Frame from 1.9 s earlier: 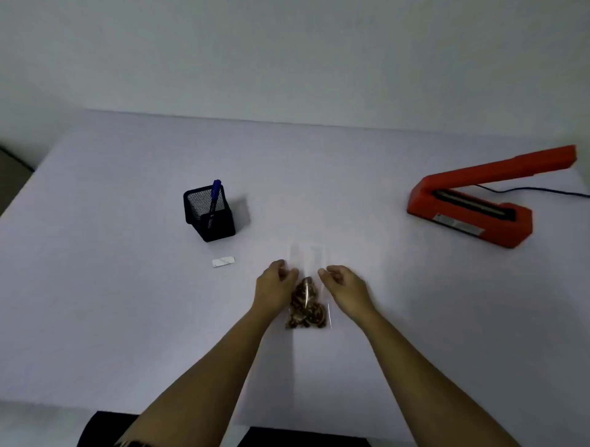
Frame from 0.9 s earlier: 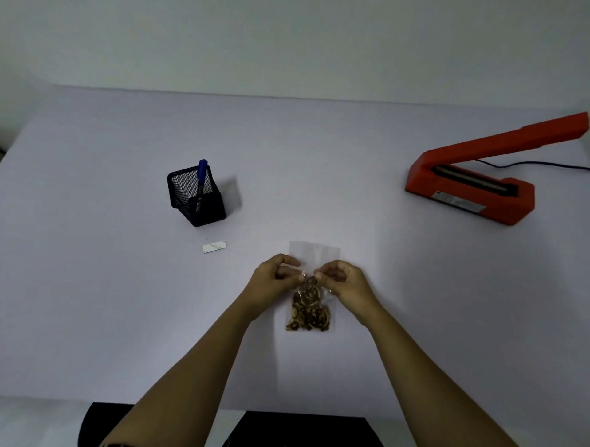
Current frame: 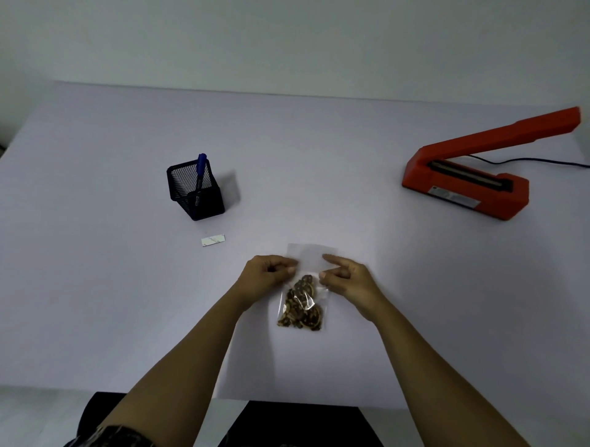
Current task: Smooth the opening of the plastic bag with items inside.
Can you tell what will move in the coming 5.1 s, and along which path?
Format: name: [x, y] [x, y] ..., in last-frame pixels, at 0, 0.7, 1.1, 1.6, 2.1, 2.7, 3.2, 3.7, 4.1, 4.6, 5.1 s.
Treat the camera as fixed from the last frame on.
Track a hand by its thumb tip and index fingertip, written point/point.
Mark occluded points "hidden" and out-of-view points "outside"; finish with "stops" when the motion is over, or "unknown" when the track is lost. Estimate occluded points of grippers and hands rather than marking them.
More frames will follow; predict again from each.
clear plastic bag of brown items: [304, 290] [305, 290] [305, 289] [307, 291] [307, 289] [308, 289] [308, 289] [308, 289] [309, 289] [309, 289] [329, 308]
left hand: [292, 270]/[294, 257] [288, 275]/[296, 261] [287, 273]/[294, 259] [289, 270]/[296, 259] [285, 270]/[293, 258] [290, 273]/[297, 263] [292, 275]/[298, 255] [291, 271]/[303, 262] [291, 274]/[299, 247] [293, 271]/[299, 242] [315, 235]/[322, 204]
right hand: [321, 276]/[324, 258] [323, 278]/[317, 268] [323, 279]/[320, 265] [326, 273]/[321, 266] [326, 270]/[326, 262] [323, 271]/[322, 254] [318, 268]/[324, 253] [320, 267]/[316, 264] [320, 269]/[325, 250] [323, 267]/[331, 249] [369, 238]/[375, 228]

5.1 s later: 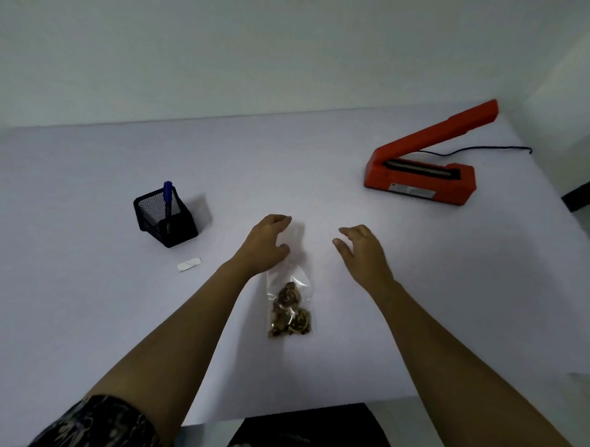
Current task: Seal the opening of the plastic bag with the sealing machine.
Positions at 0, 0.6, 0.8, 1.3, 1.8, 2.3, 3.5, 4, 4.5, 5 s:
clear plastic bag of brown items: [289, 295] [289, 295] [289, 295] [289, 295] [289, 295] [289, 295] [415, 277] [422, 260] [418, 253] [413, 251]
red heat sealing machine: [420, 175] [420, 175] [422, 173] [429, 210] [425, 227] stops
left hand: [285, 244]/[288, 213] [382, 191]/[363, 167] [386, 190]/[370, 166] [377, 229]/[371, 199] [351, 241]/[342, 211] [261, 268]/[247, 263] [410, 265]/[411, 275] [412, 249]/[412, 261] [404, 242]/[410, 252] [401, 237]/[405, 245]
right hand: [336, 239]/[341, 229] [457, 203]/[486, 193] [451, 205]/[469, 190] [457, 250]/[475, 232] [452, 280]/[475, 272] [301, 269]/[309, 274] [434, 261]/[430, 260] [439, 252]/[437, 252] [436, 244]/[431, 247] [481, 238]/[466, 244]

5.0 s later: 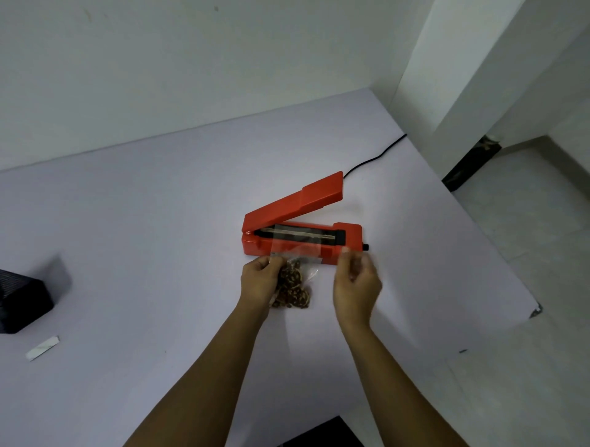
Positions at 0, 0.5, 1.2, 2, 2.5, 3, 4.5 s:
right hand: [345, 246]/[337, 253] [310, 166]/[309, 143] [331, 192]/[330, 179] [340, 219]/[339, 208] [343, 219]/[340, 208] [345, 218]/[343, 206] [343, 214]/[342, 196]

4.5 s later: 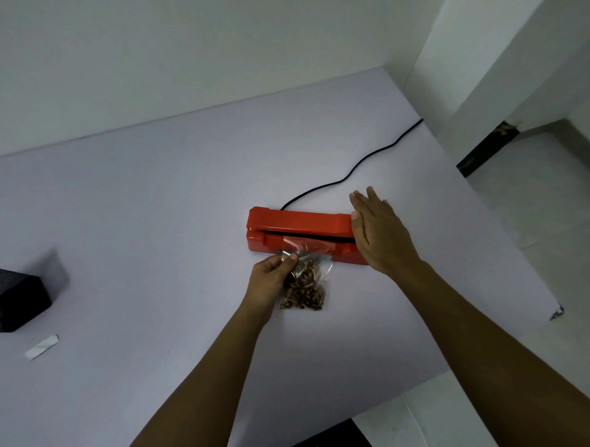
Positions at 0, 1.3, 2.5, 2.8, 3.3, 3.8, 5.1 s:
clear plastic bag of brown items: [305, 271] [303, 269] [316, 266] [321, 264] [318, 265] [287, 301] [174, 351]
left hand: [295, 254]/[302, 263] [292, 254]/[298, 267] [295, 234]/[292, 230] [303, 237]/[297, 230] [299, 235]/[295, 235] [260, 278]/[266, 281] [143, 330]/[139, 337]
right hand: [354, 214]/[353, 192] [347, 230]/[364, 191] [348, 259]/[366, 216] [348, 259]/[367, 217] [348, 260]/[366, 220] [349, 273]/[359, 257] [177, 305]/[190, 299]

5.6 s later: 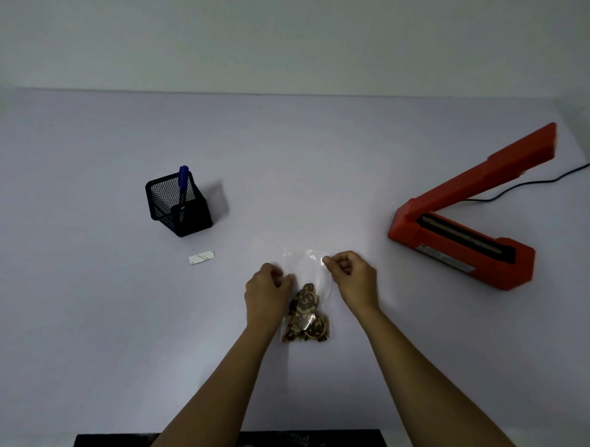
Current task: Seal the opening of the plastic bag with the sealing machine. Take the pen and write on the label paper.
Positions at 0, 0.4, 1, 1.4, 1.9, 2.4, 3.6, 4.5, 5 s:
blue and black pen: [183, 194] [183, 194] [183, 194] [183, 194] [183, 194] [180, 193] [240, 173] [215, 207] [259, 184]
left hand: [289, 272]/[281, 271] [284, 267]/[280, 270] [240, 264]/[240, 265] [183, 272]/[185, 272] [132, 212]/[138, 216] [142, 200]/[165, 211] [213, 207]/[218, 216] [189, 233]/[199, 246] [167, 285]/[176, 297]
right hand: [325, 258]/[332, 260] [338, 254]/[338, 260] [327, 253]/[326, 259] [268, 244]/[271, 250] [194, 175]/[201, 171] [172, 172]/[179, 170] [228, 175]/[221, 198] [213, 210]/[208, 226] [248, 183]/[244, 202]

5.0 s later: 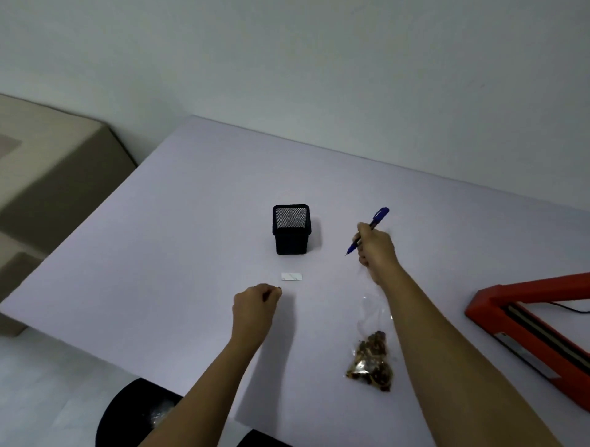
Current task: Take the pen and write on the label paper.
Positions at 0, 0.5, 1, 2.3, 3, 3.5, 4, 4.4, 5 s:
blue and black pen: [368, 230] [354, 251] [354, 261] [326, 271] [316, 270] [314, 273] stops
left hand: [274, 289]/[275, 301] [253, 306]/[248, 301] [287, 278]/[292, 271] [286, 288]/[283, 285] [287, 297]/[286, 285] stops
right hand: [359, 227]/[353, 242] [346, 243]/[334, 253] [327, 259]/[328, 260] [304, 261]/[305, 270] [296, 259]/[295, 273] [294, 262]/[294, 272] stops

